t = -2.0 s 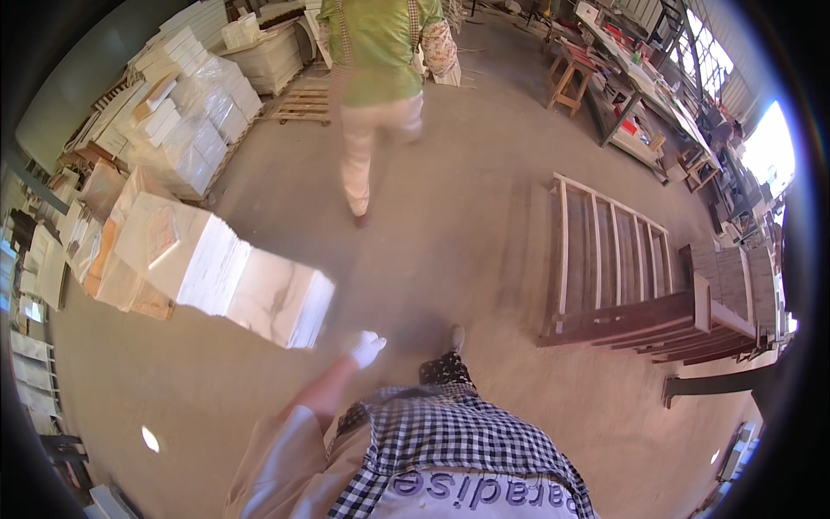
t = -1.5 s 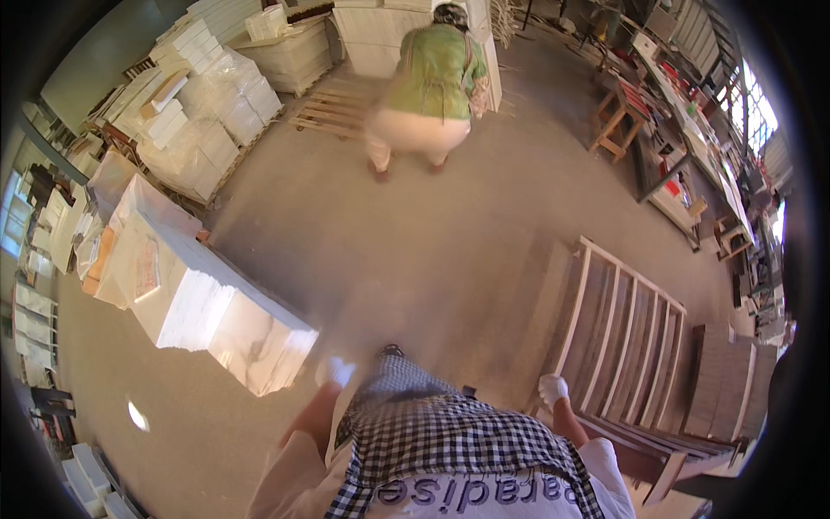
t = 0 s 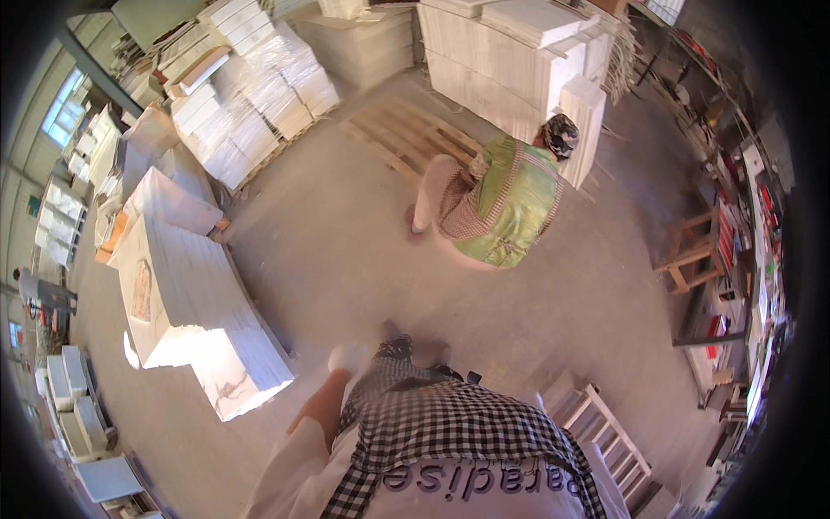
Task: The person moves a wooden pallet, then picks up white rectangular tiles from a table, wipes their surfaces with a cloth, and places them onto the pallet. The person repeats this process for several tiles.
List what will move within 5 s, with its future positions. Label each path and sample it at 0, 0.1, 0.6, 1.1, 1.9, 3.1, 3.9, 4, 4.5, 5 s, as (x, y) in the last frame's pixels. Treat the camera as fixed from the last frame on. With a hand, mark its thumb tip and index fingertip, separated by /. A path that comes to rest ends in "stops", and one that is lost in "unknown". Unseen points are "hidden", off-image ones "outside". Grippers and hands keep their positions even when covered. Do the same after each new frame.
left hand: (364, 349)/(356, 353) (366, 341)/(357, 345) (324, 308)/(320, 312) (307, 288)/(308, 291) (268, 167)/(269, 172) (296, 107)/(293, 113) (317, 98)/(315, 103) (319, 100)/(318, 105) (326, 108)/(325, 112) (340, 119)/(337, 125)
right hand: (512, 403)/(512, 400) (508, 404)/(507, 401) (478, 360)/(476, 354) (457, 366)/(457, 359) (367, 180)/(368, 179) (367, 146)/(369, 150) (361, 148)/(363, 154) (357, 144)/(360, 150) (354, 135)/(355, 140) (381, 153)/(389, 151)

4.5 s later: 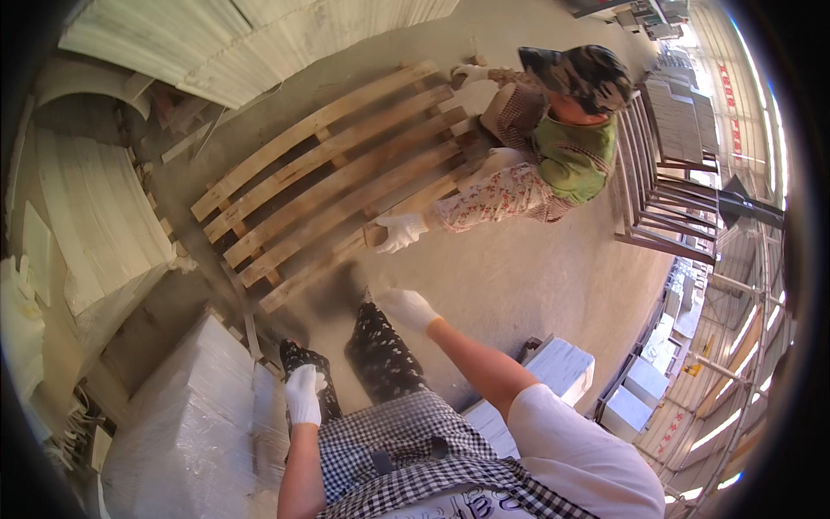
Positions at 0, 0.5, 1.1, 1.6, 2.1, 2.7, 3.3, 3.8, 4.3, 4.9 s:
small wooden block: (376, 235) (376, 235) (308, 314) (293, 306) (239, 288) (210, 255) hidden hidden hidden hidden
small wooden block: hidden hidden (385, 221) (365, 239) (288, 262) (255, 241) (252, 248) (255, 247) (256, 245) (273, 289)
left hand: (310, 368)/(314, 367) (307, 330)/(313, 333) (305, 305)/(307, 304) (279, 299)/(284, 299) (226, 286)/(233, 289) (202, 255)/(201, 261) (212, 215)/(212, 212) (211, 214)/(209, 208) (223, 218)/(220, 205) (204, 275)/(207, 273)
right hand: (383, 304)/(381, 300) (363, 248)/(360, 232) (342, 259)/(341, 231) (372, 239)/(375, 211) (285, 253)/(289, 241) (267, 231)/(260, 235) (261, 266)/(255, 259) (260, 262)/(254, 259) (268, 234)/(260, 244) (283, 291)/(282, 292)

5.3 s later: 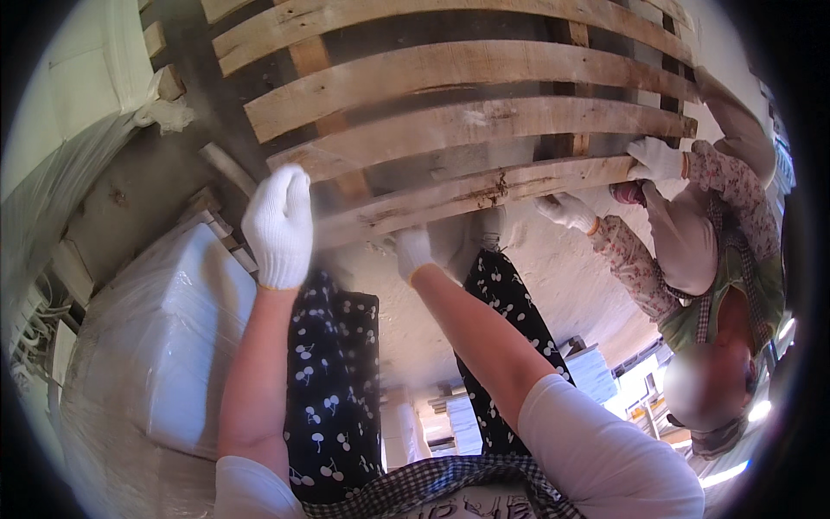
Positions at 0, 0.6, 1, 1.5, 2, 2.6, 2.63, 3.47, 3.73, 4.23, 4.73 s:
left hand: (301, 180)/(293, 173) (322, 211)/(317, 213) (321, 214)/(317, 222) (322, 213)/(317, 222) (322, 214)/(316, 222) (318, 214)/(310, 213) (317, 212)/(305, 209) (459, 439)/(444, 422) (461, 463)/(441, 441) (451, 483)/(419, 459) (463, 468)/(426, 449)
right hand: (392, 225)/(396, 217) (391, 220)/(391, 212) (383, 212)/(381, 202) (375, 225)/(377, 212) (359, 239)/(367, 231) (374, 244)/(384, 232) (383, 246)/(397, 233) (550, 368)/(556, 343) (595, 374)/(596, 348) (575, 420)/(578, 397) (565, 425)/(561, 412)

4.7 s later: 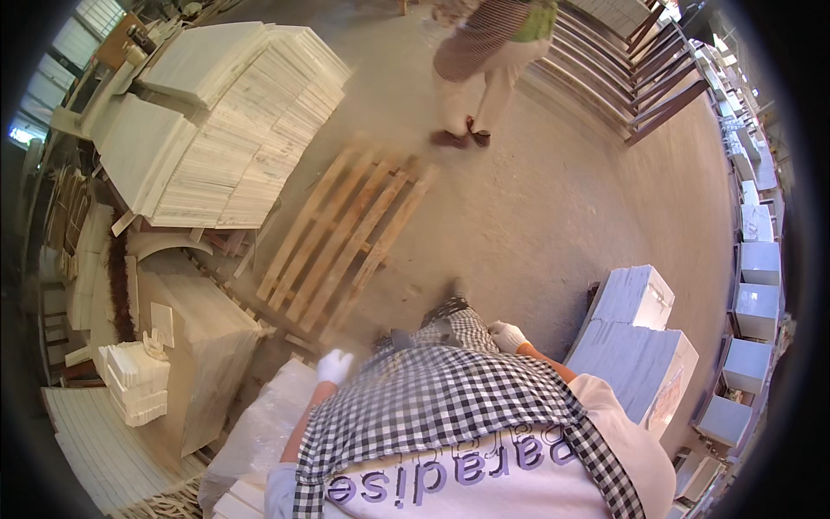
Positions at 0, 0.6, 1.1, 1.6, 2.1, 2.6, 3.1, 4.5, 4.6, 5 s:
left hand: (351, 354)/(343, 357) (427, 268)/(417, 276) (446, 213)/(437, 226) (470, 188)/(463, 203) (493, 191)/(492, 206) (468, 161)/(471, 175) (450, 116)/(452, 130) outside/(464, 1) outside/(467, 0) outside
right hand: (490, 333)/(487, 331) (570, 297)/(567, 292) (572, 255)/(568, 253) (586, 197)/(582, 198) (580, 149)/(575, 151) (542, 94)/(537, 98) (539, 81)/(535, 83) (527, 53)/(528, 61) (527, 41)/(529, 49) (537, 2)/(539, 8)

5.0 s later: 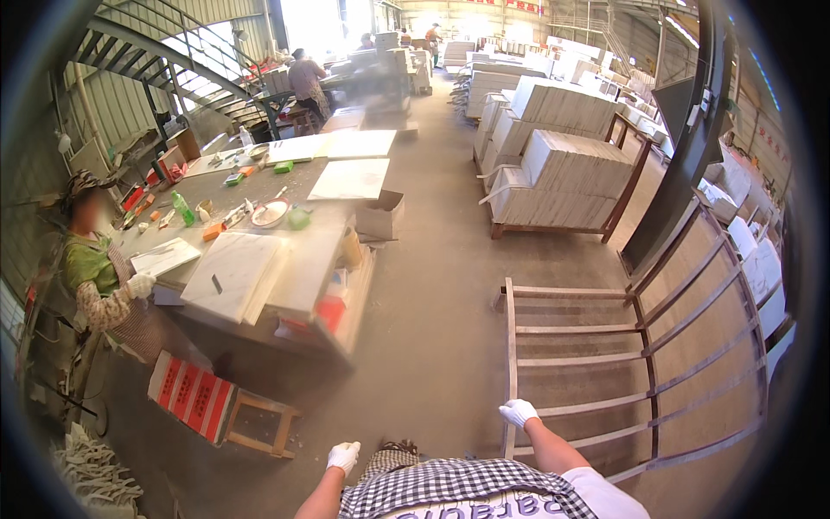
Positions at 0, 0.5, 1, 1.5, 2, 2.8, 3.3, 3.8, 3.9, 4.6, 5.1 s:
left hand: (358, 442)/(359, 450) (406, 349)/(399, 357) (452, 225)/(446, 229) (413, 185)/(402, 180) (378, 154)/(359, 153) (352, 155)/(336, 160) (349, 140)/(337, 143) (360, 131)/(355, 133) (359, 132)/(355, 133) (389, 155)/(398, 162) (388, 157)/(397, 164)
right hand: (499, 410)/(504, 413) (526, 383)/(530, 389) (534, 328)/(536, 331) (515, 238)/(516, 245) (518, 218)/(521, 225) (450, 158)/(453, 162) (411, 145)/(412, 148) (379, 140)/(379, 143) (366, 138)/(366, 141) (356, 147)/(350, 152) (357, 169)/(349, 175)

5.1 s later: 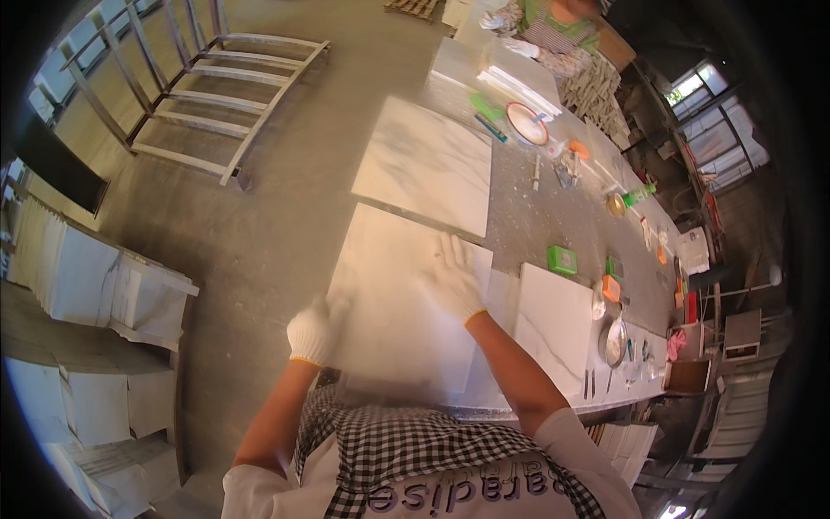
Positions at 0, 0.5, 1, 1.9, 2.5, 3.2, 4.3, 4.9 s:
left hand: (345, 302)/(324, 307) (290, 291)/(315, 307) (270, 293)/(295, 309) (342, 343)/(313, 329) (281, 330)/(289, 331) (272, 324)/(280, 329) (310, 343)/(292, 345) (315, 354)/(297, 356)
right hand: (419, 277)/(436, 239) (347, 376)/(329, 343) (475, 327)/(484, 304) (447, 395)/(444, 384) (399, 395)/(398, 380) (405, 390)/(401, 376) (532, 353)/(525, 341) (517, 367)/(507, 363)

